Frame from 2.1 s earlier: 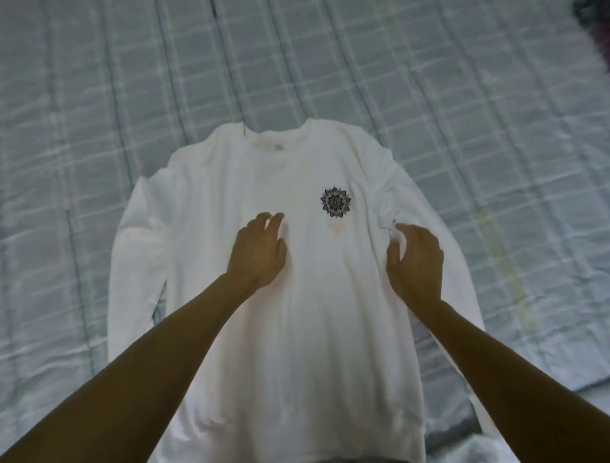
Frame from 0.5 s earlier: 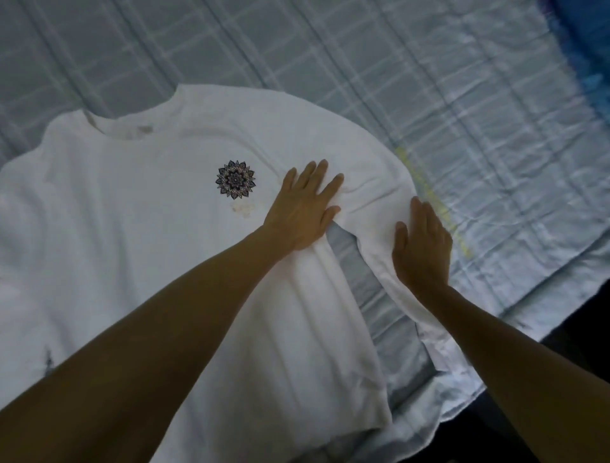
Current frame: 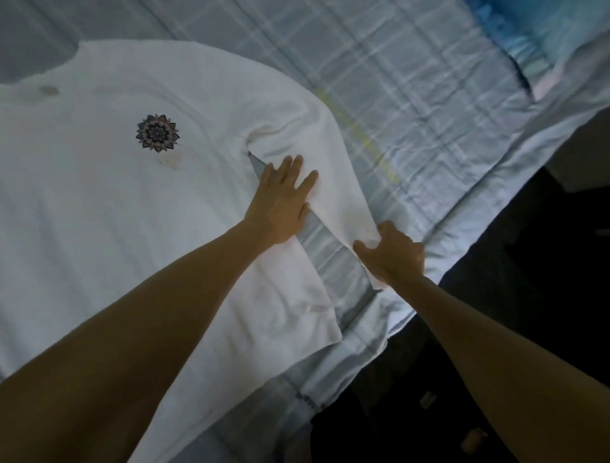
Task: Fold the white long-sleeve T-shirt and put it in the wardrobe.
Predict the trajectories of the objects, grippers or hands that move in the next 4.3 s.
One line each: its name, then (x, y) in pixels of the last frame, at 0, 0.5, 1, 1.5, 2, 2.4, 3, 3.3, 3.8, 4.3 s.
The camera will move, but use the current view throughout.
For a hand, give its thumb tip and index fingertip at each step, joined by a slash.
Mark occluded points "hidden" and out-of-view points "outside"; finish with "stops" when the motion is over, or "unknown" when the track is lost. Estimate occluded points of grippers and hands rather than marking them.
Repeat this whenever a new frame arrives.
white long-sleeve T-shirt: (143, 234) (168, 247) (127, 300) (80, 317) (80, 298) (80, 298) outside (99, 292) (126, 282) (120, 274)
left hand: (305, 201)/(311, 168) (318, 220)/(321, 184) (220, 259)/(210, 217) (82, 339)/(59, 307) (132, 314)/(118, 286) outside outside (158, 392)/(143, 343) (39, 375)/(29, 362) outside
right hand: (357, 237)/(379, 232) (364, 223)/(358, 241) (310, 244)/(308, 223) (133, 453)/(133, 412) (166, 352)/(164, 325) (78, 385)/(80, 357) (8, 389)/(17, 365) (160, 293)/(166, 293) (143, 356)/(148, 326) (149, 333)/(147, 352)

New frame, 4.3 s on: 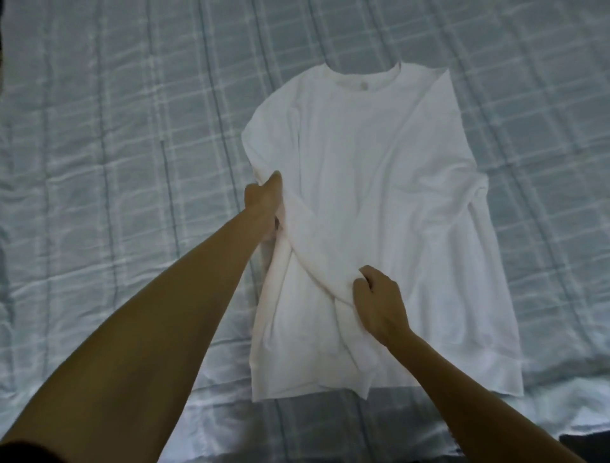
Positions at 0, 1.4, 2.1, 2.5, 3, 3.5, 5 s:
left hand: (279, 175)/(268, 191) (366, 244)/(371, 240) (373, 248)/(348, 245) (351, 286)/(326, 269) (315, 186)/(315, 199) (280, 167)/(276, 159) (370, 276)/(368, 246)
right hand: (362, 280)/(360, 293) (385, 281)/(375, 271) (387, 315)/(380, 300) (404, 344)/(412, 327) (381, 236)/(387, 223) (385, 160)/(380, 179) (472, 303)/(480, 298)

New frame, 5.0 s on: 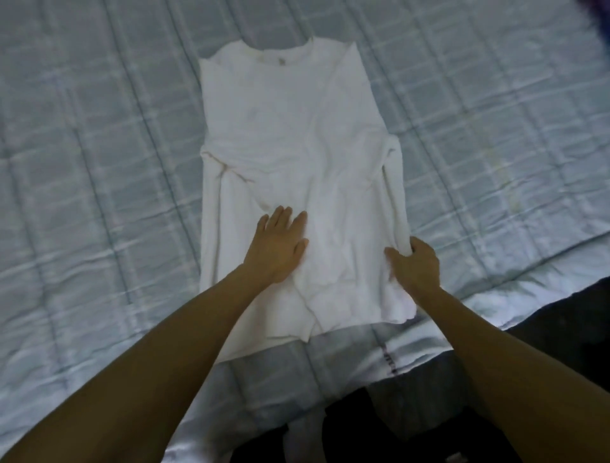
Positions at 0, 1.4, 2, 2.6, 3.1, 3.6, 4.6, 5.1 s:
white long-sleeve T-shirt: (303, 191) (247, 202) (248, 230) (254, 208) (260, 204) (266, 248) (266, 171) (246, 165)
left hand: (303, 236)/(300, 210) (259, 359)/(259, 299) (241, 367)/(249, 344) (217, 213)/(208, 184) (239, 294)/(244, 248) (236, 275)/(244, 266) (277, 223)/(258, 164) (230, 212)/(222, 155)
right hand: (390, 246)/(397, 241) (272, 336)/(281, 285) (310, 379)/(296, 331) (283, 217)/(280, 170) (293, 279)/(283, 249) (280, 281)/(286, 250) (270, 219)/(279, 167) (277, 201)/(257, 149)

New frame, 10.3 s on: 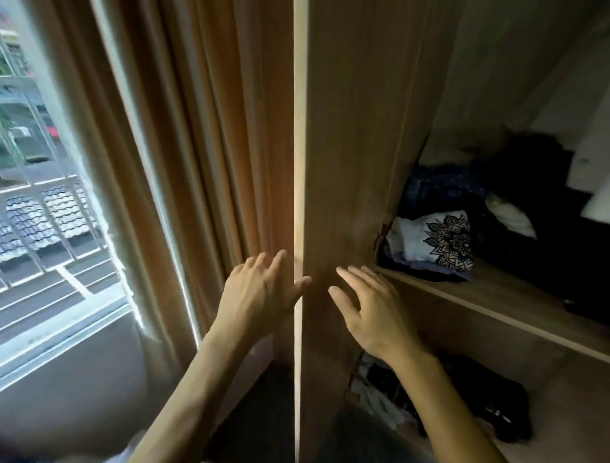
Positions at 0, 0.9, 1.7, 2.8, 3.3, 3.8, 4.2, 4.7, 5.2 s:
left wooden wardrobe door: (348, 200) (424, 203) (513, 186) (581, 353) stops
left hand: (311, 275)/(286, 252) (461, 330)/(428, 269) outside/(581, 245) outside outside unknown
right hand: (333, 286)/(337, 265) (455, 312)/(455, 293) outside outside unknown

